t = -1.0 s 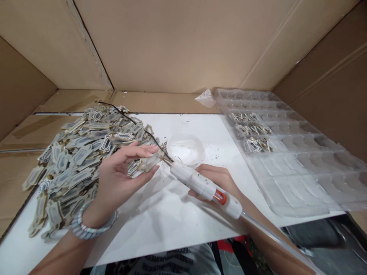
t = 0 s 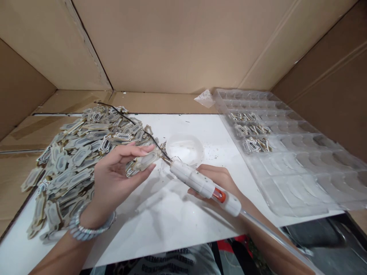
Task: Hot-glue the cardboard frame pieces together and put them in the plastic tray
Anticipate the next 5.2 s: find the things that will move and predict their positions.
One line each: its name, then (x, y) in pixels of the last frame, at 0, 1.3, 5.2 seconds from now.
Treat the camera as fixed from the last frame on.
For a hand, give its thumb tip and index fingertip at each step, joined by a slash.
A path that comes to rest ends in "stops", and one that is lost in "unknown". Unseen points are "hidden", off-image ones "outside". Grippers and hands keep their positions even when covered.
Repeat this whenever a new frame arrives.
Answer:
white hot glue gun: (201, 184) (206, 186) (186, 185)
cardboard frame piece with clear window: (147, 160) (41, 143) hidden
left hand: (154, 166)/(146, 157) (64, 144)/(21, 125) unknown
right hand: (189, 188)/(196, 194) (199, 177)/(199, 185) unknown

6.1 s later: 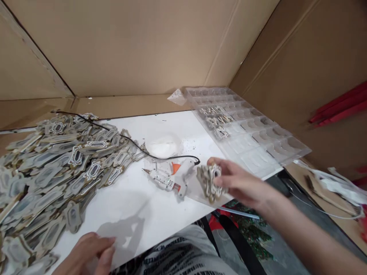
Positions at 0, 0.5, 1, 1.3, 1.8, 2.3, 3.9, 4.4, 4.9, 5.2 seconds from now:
bunch of cardboard frame pieces: (210, 182) (155, 228) (151, 228) (143, 230) (139, 233) (143, 228) (151, 219) stops
ornate white-edged frame piece: hidden hidden hidden (151, 224) (153, 224) (164, 209) (226, 132) hidden hidden hidden
right hand: (211, 185)/(208, 168) (152, 236)/(162, 217) (152, 233)/(154, 220) (156, 234)/(155, 213) (151, 241)/(149, 225) (171, 217)/(164, 214) (222, 132)/(226, 133) (224, 124)/(224, 121) unknown

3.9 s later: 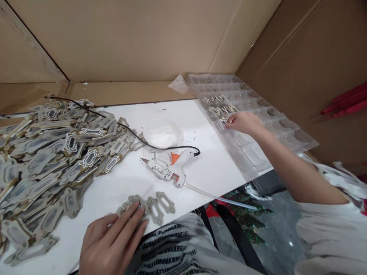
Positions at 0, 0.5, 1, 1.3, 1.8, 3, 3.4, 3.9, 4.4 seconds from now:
white hot glue gun: (170, 168) (170, 168) (170, 168) (170, 168) (170, 168) (196, 141) (207, 119) (207, 123) (208, 123)
stack of clear plastic inserts: hidden hidden hidden (229, 133) (176, 226) (94, 211) hidden hidden hidden
left hand: (138, 221)/(141, 207) (141, 224)/(144, 210) (137, 222)/(143, 212) (138, 224)/(145, 219) (162, 224)/(167, 221) (96, 224)/(100, 211) (106, 215)/(110, 198) (116, 215)/(118, 194) (139, 226)/(135, 203)
right hand: (225, 123)/(229, 124) (227, 115)/(227, 112) unknown

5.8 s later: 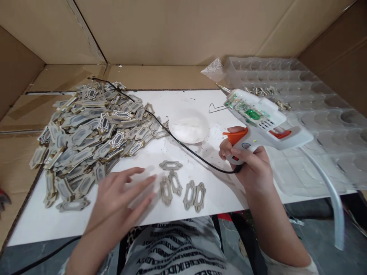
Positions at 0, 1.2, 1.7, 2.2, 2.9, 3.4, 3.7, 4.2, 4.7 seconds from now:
left hand: (149, 193)/(155, 179) (143, 173)/(145, 176) (133, 174)/(134, 167) (139, 182)/(134, 179) (156, 187)/(158, 178) (163, 187)/(169, 187) (164, 188)/(170, 188) (166, 187)/(166, 185) (143, 177)/(143, 169)
right hand: (231, 149)/(232, 134) (230, 148)/(231, 135) (231, 147)/(232, 133) (231, 147)/(233, 133) (233, 147)/(236, 142) (232, 147)/(233, 133) stops

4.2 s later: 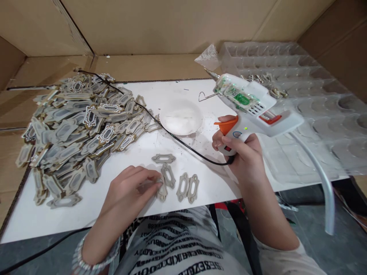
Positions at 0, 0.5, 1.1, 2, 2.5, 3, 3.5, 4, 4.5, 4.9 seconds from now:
left hand: (157, 181)/(158, 178) (134, 172)/(135, 164) (141, 169)/(140, 167) (167, 173)/(168, 178) (146, 169)/(146, 164) (124, 175)/(127, 171) (119, 174)/(123, 171) (124, 173)/(126, 172) (126, 175)/(127, 173) (127, 178)/(129, 176)
right hand: (221, 137)/(225, 124) (220, 137)/(222, 124) (220, 137)/(224, 123) (222, 137)/(226, 127) (222, 138)/(226, 124) (221, 138)/(227, 133) (222, 138)/(226, 131) (221, 137)/(225, 125) stops

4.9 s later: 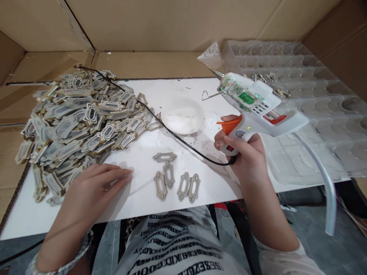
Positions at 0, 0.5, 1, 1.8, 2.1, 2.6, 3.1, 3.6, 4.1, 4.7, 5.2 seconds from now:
left hand: (127, 176)/(130, 175) (121, 180)/(119, 177) (118, 182)/(117, 182) (158, 158)/(155, 155) (164, 154)/(161, 156) (164, 154)/(161, 156) (163, 153)/(161, 156) (164, 155)/(164, 156) (125, 172)/(122, 169) (129, 174)/(128, 170) (124, 174)/(119, 176)
right hand: (224, 137)/(229, 126) (224, 137)/(226, 121) (225, 137)/(228, 126) (225, 136)/(231, 130) (225, 136)/(233, 133) (226, 137)/(230, 121) (225, 137)/(231, 122) (225, 137)/(232, 130) (225, 138)/(230, 129) (222, 138)/(227, 124) (223, 138)/(228, 127)

